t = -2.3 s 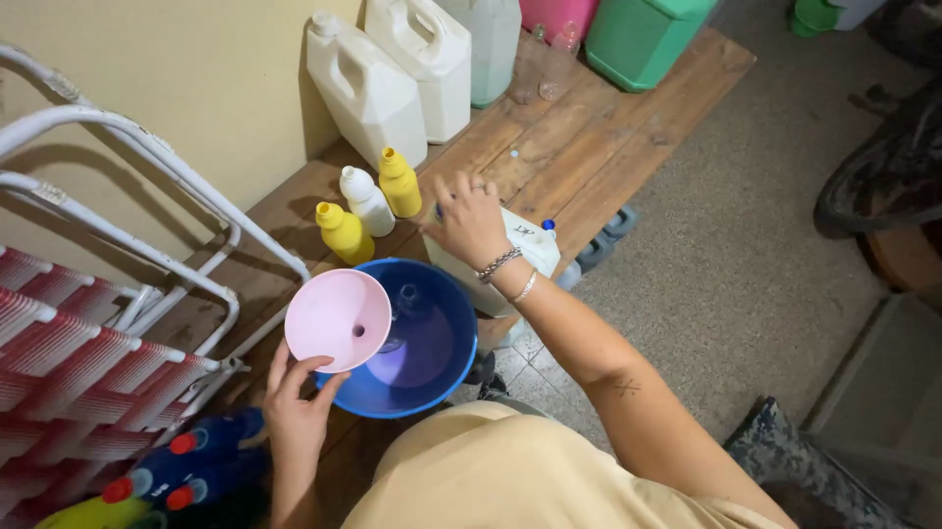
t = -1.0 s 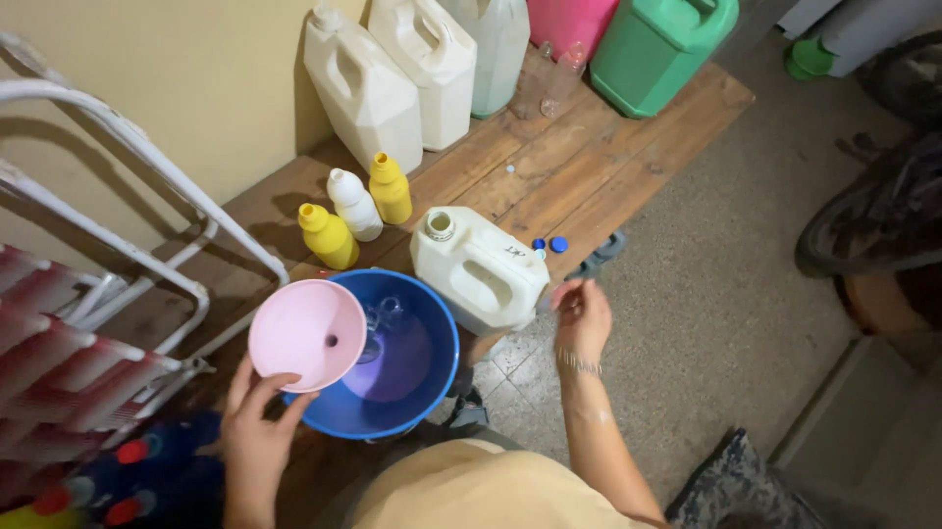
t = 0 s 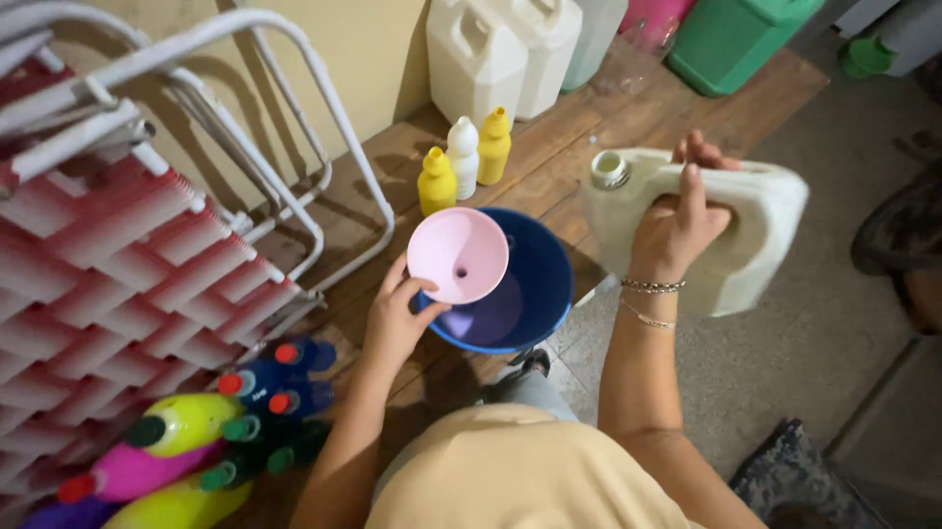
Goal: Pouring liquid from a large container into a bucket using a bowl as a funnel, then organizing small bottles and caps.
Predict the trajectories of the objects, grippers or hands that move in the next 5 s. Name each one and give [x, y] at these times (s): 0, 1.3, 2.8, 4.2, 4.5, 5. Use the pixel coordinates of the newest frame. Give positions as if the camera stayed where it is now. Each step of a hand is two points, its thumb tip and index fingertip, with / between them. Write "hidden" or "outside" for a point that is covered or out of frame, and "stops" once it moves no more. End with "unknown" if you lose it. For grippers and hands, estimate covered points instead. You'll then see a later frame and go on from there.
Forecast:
large translucent white jug: [692, 228] [657, 246] [639, 226] [658, 224] [662, 229] [649, 248]
right hand: [688, 167]/[722, 161] [525, 222]/[519, 224] [513, 225]/[516, 220] [529, 213]/[527, 208] [526, 220]/[526, 213] [546, 211]/[557, 206]

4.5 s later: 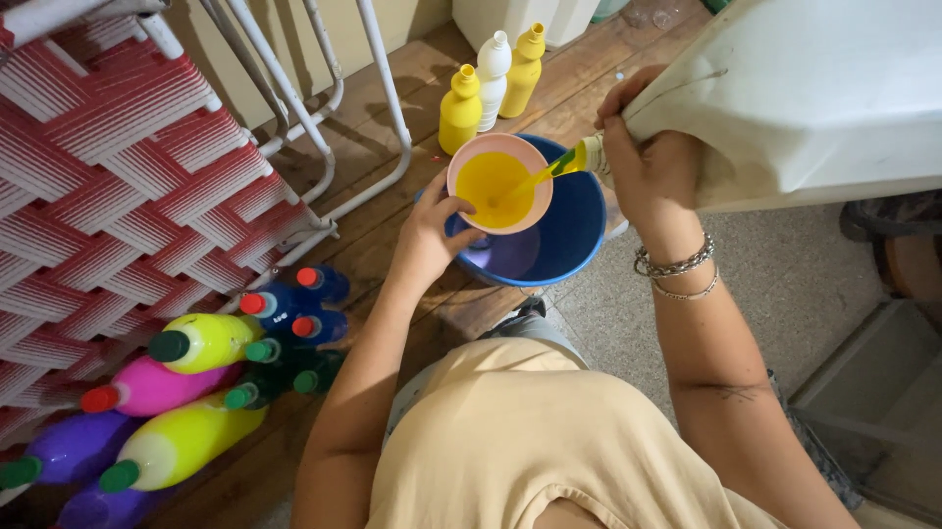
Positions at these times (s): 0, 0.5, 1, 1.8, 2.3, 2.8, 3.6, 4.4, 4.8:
large translucent white jug: [802, 115] [779, 140] [756, 227] [820, 390] [801, 395] [804, 381] [771, 329] [640, 161] [641, 150]
left hand: [483, 235]/[470, 216] [481, 235]/[469, 201] [481, 238]/[471, 203] [474, 230]/[463, 208] [478, 231]/[457, 192] [472, 227]/[458, 215] [476, 230]/[469, 205] [475, 236]/[466, 217] [477, 230]/[467, 214]
right hand: [613, 119]/[622, 106] [638, 108]/[660, 99] [755, 157]/[794, 168] [926, 355]/[918, 360] [901, 376]/[889, 367] [917, 369]/[905, 353] [821, 296]/[846, 300] [694, 140]/[684, 137] [689, 137]/[667, 135]

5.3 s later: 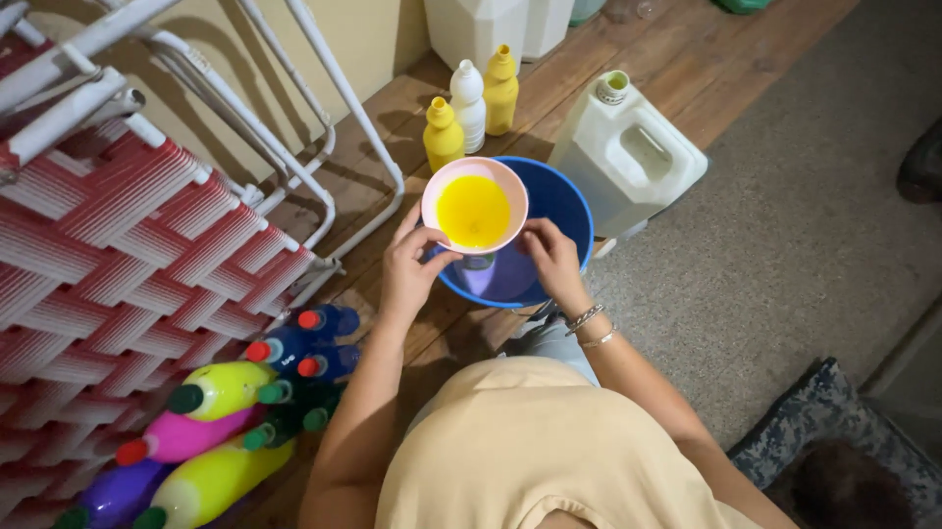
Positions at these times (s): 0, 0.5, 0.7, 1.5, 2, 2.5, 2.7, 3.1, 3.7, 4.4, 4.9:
right hand: [527, 235]/[518, 226] [510, 254]/[503, 249] stops

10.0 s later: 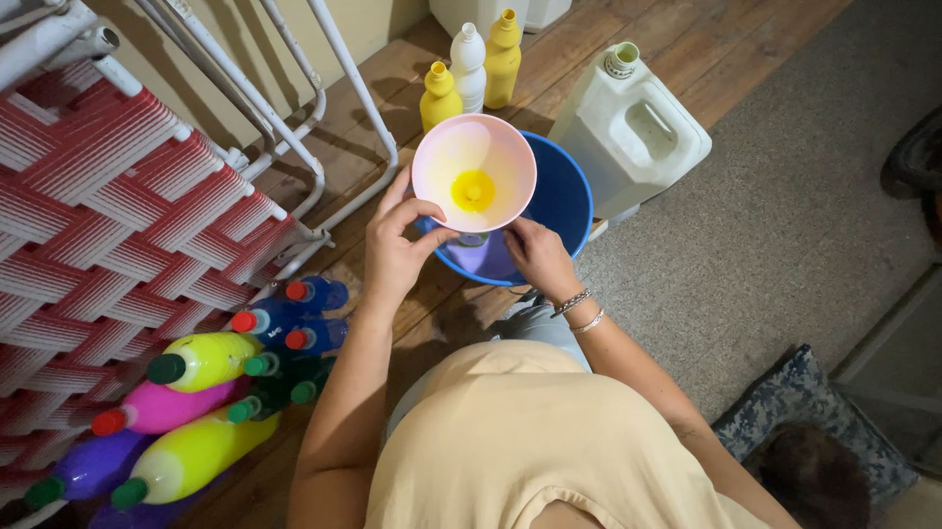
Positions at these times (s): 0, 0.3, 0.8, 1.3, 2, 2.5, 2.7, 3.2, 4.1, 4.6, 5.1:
large translucent white jug: [630, 132] [630, 132] [630, 132] [630, 132] [630, 132] [630, 132] [630, 132] [630, 132] [630, 132] [640, 122] [659, 121]
right hand: [504, 234]/[503, 232] [503, 233]/[503, 231] [505, 234]/[503, 231] [505, 233]/[503, 231] [505, 235]/[503, 232] [505, 235]/[503, 232] [505, 234]/[503, 232] [505, 233]/[502, 231] [672, 137]/[660, 137] [698, 76]/[686, 79] [636, 67]/[654, 58]

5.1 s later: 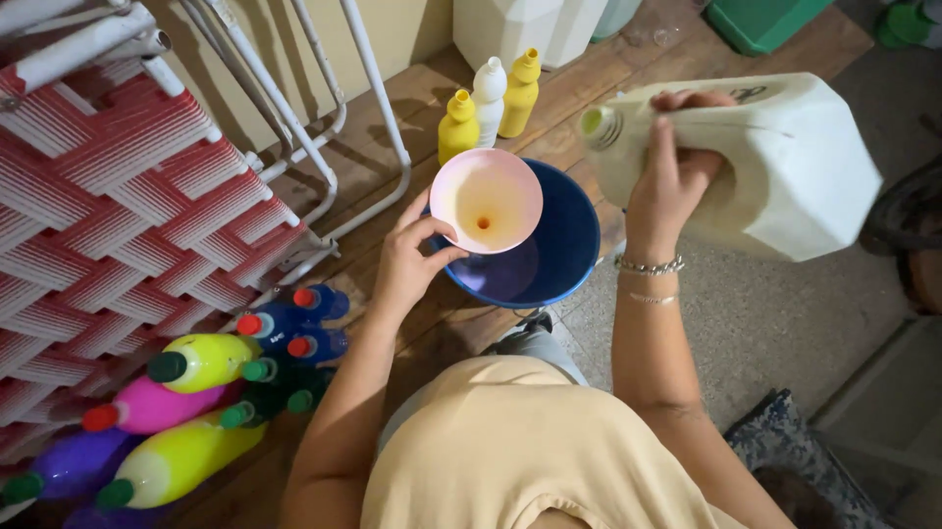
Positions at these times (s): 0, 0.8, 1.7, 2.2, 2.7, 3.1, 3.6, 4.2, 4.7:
large translucent white jug: [729, 165] [727, 178] [698, 174] [644, 182] [680, 196] [702, 208] [719, 236] [760, 254] [768, 262]
right hand: [662, 113]/[680, 107] [574, 175]/[576, 164] [553, 183]/[558, 167] [588, 160]/[611, 142] [642, 151]/[671, 138] [652, 161]/[679, 150] [683, 184]/[711, 176] [713, 202]/[748, 199] [715, 207]/[749, 205]

